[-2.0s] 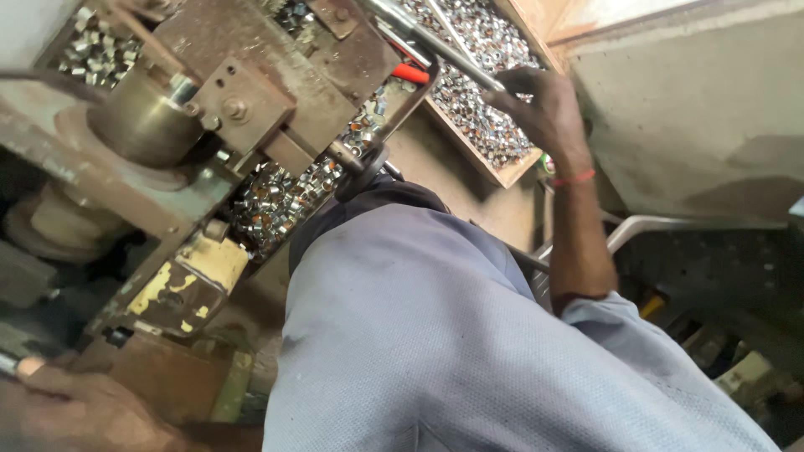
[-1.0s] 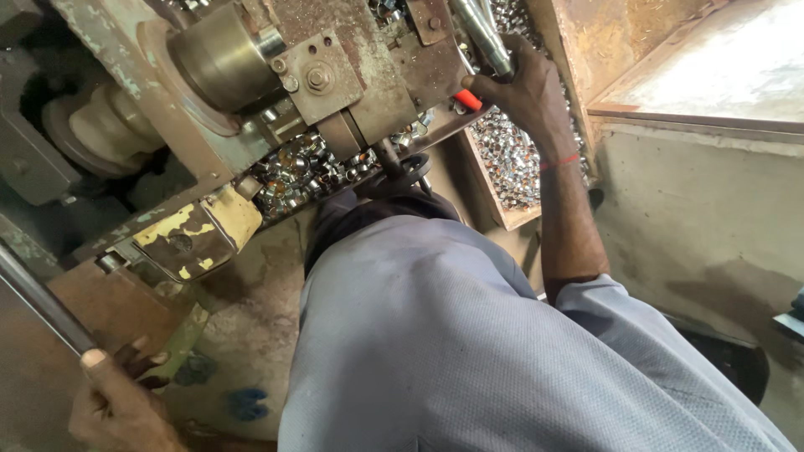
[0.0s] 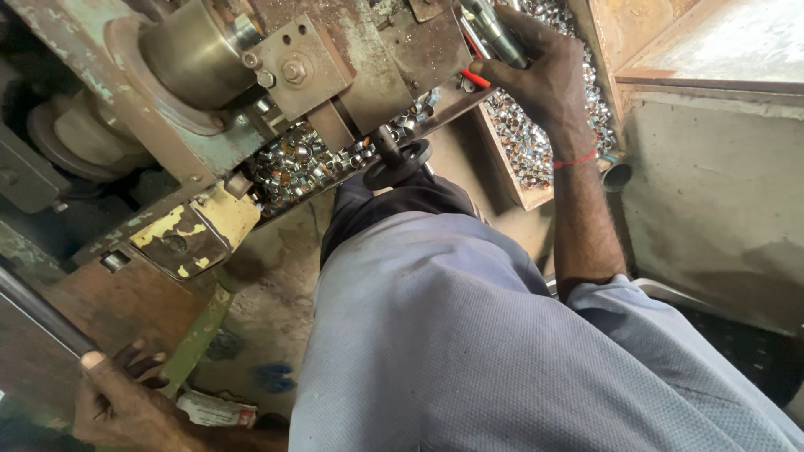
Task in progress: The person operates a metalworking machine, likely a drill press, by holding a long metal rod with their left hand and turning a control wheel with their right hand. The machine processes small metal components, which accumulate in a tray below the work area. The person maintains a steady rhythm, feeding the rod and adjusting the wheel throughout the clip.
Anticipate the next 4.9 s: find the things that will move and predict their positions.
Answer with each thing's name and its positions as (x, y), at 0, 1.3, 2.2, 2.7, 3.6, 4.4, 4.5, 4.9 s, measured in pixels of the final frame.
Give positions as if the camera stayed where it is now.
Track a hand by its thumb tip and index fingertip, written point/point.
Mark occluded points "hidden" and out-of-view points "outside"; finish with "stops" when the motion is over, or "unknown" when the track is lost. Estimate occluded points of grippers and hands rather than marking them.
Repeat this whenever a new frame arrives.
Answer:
long steel lever with black grip: (31, 301) (31, 245) (94, 210) (61, 224) (159, 90) (214, 153) (227, 151) (247, 188)
stepped chrome lever: (502, 40) (508, 29) (529, 82) stops
dark metal handwheel: (397, 164) (397, 164) (397, 164) (397, 164) (397, 164) (397, 164) (397, 164) (448, 277)
left hand: (90, 357)/(143, 357) (131, 342)/(164, 339) (233, 321)/(210, 310) (170, 309)/(149, 326) (19, 213)/(52, 168) (74, 322)/(108, 307) (81, 336)/(109, 312) (97, 394)/(130, 363)
right hand: (476, 70)/(504, 10) outside outside outside (483, 209)/(490, 197) (481, 224)/(478, 212) (487, 228)/(484, 217) (495, 237)/(489, 224)

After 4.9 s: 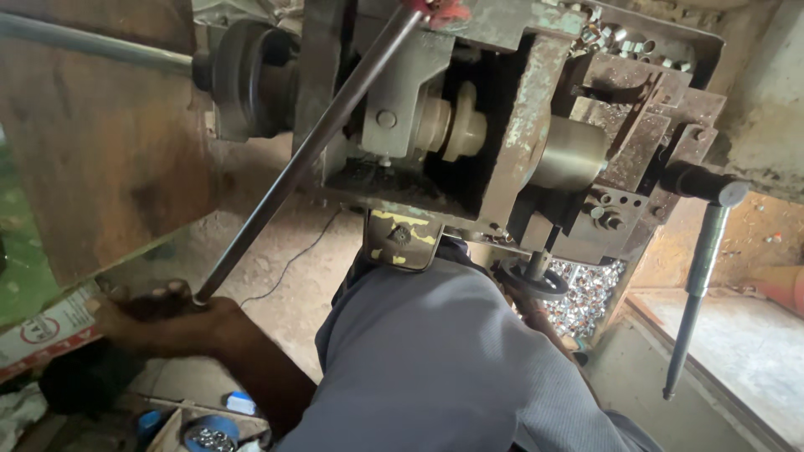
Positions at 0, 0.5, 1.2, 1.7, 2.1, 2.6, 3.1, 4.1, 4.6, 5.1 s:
long steel lever with black grip: (309, 151) (244, 180) (110, 236) (122, 225) (129, 220) (135, 222) (138, 221) (134, 214) (154, 208) (146, 214)
dark metal handwheel: (531, 280) (527, 253) (488, 194) (494, 191) (501, 191) (493, 192) (492, 200) stops
left hand: (92, 311)/(132, 289) (76, 394)/(111, 375) (47, 442)/(69, 426) (50, 431)/(70, 413) (56, 426)/(79, 407) (62, 427)/(89, 409) (66, 428)/(93, 410) (63, 423)/(84, 408) (99, 423)/(107, 401) (71, 428)/(85, 412)
right hand: (494, 270)/(490, 257) (478, 248)/(473, 252) (516, 225)/(507, 222) (504, 247)/(505, 247) (475, 238)/(477, 237) (548, 222)/(514, 240) (571, 217)/(542, 245) (501, 246)/(495, 246) (503, 226)/(499, 217) (530, 236)/(520, 231)

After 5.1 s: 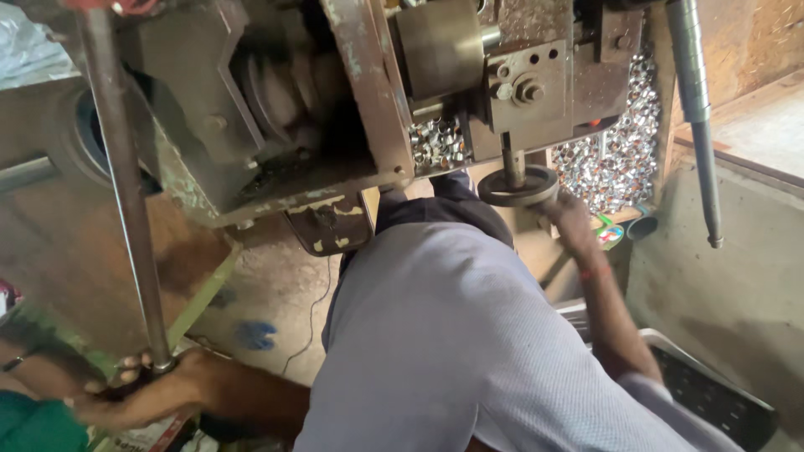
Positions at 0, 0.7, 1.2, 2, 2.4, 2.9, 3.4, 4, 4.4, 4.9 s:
long steel lever with black grip: (127, 186) (123, 188) (122, 184) (121, 186) (110, 185) (115, 187) (114, 185) (117, 183) (121, 189) (124, 185)
left hand: (72, 407)/(84, 389) (69, 403)/(87, 381) (68, 400)/(85, 380) (89, 411)/(87, 388) (56, 405)/(77, 384) (61, 399)/(80, 383) (57, 399)/(76, 382) (77, 408)/(93, 389) (60, 407)/(80, 388) (65, 404)/(85, 386)
right hand: (534, 207)/(524, 201) (579, 177)/(540, 201) (499, 203)/(502, 197) (498, 195)/(493, 186) (516, 192)/(511, 180) (567, 174)/(531, 198) (492, 201)/(497, 201) (502, 194)/(497, 188) (510, 207)/(510, 195) (559, 176)/(524, 182)

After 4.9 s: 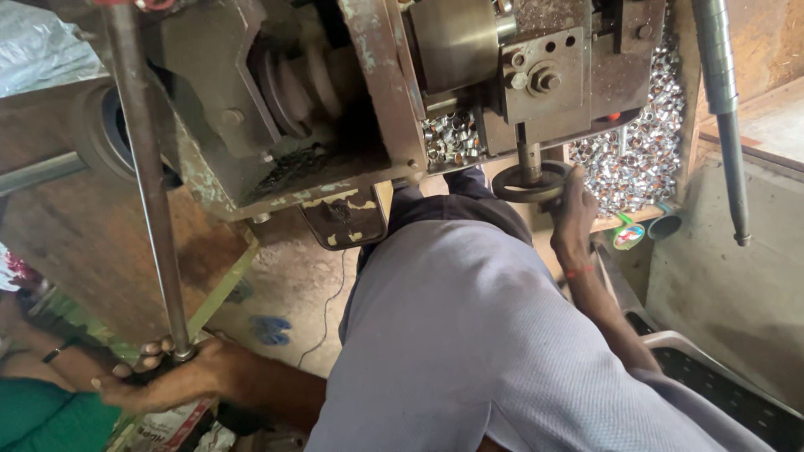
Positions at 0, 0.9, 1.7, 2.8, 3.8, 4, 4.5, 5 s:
right hand: (582, 171)/(545, 176) (546, 198)/(539, 195) (539, 192)/(532, 188) (504, 198)/(507, 208) (540, 198)/(532, 190) (508, 192)/(505, 197) (598, 167)/(562, 195) (511, 192)/(515, 196)

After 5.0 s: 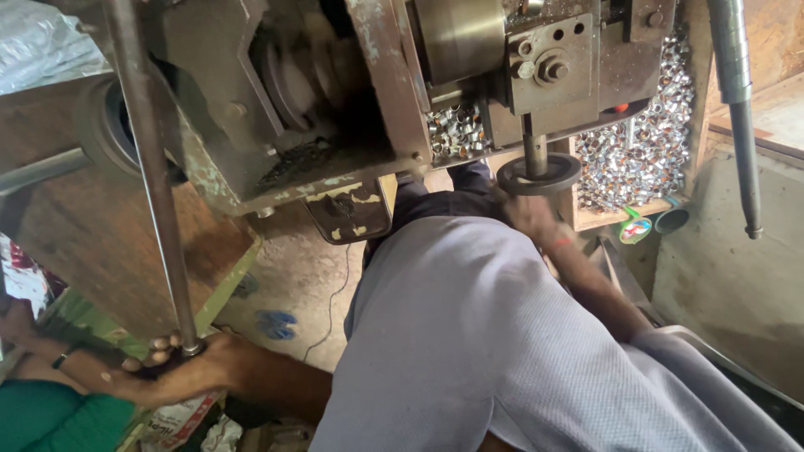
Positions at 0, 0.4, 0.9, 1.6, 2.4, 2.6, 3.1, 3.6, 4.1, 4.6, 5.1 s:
long steel lever with black grip: (153, 171) (162, 173) (161, 181) (160, 179) (155, 175) (156, 173) (165, 184) (164, 184) (162, 184) (151, 184) (158, 182)
right hand: (518, 185)/(521, 189) (507, 203)/(505, 197) (530, 205)/(519, 195) (603, 161)/(564, 177) (553, 188)/(545, 184) (507, 207)/(511, 204) (529, 204)/(519, 199) (574, 172)/(551, 183) (599, 170)/(564, 198) (556, 199)/(547, 201) (510, 199)/(509, 186)

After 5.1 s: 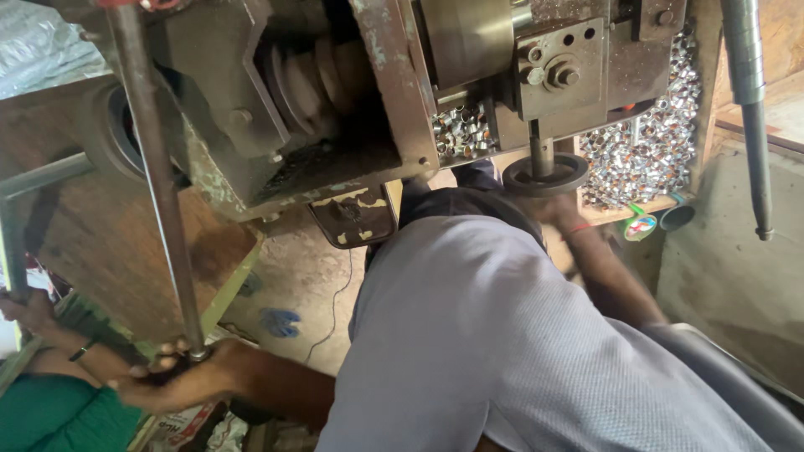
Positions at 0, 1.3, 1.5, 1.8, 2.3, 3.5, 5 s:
right hand: (512, 199)/(511, 186) (558, 180)/(543, 198) (522, 177)/(524, 181) (525, 205)/(522, 203) (515, 202)/(515, 199) (548, 186)/(538, 198) (564, 180)/(545, 200)

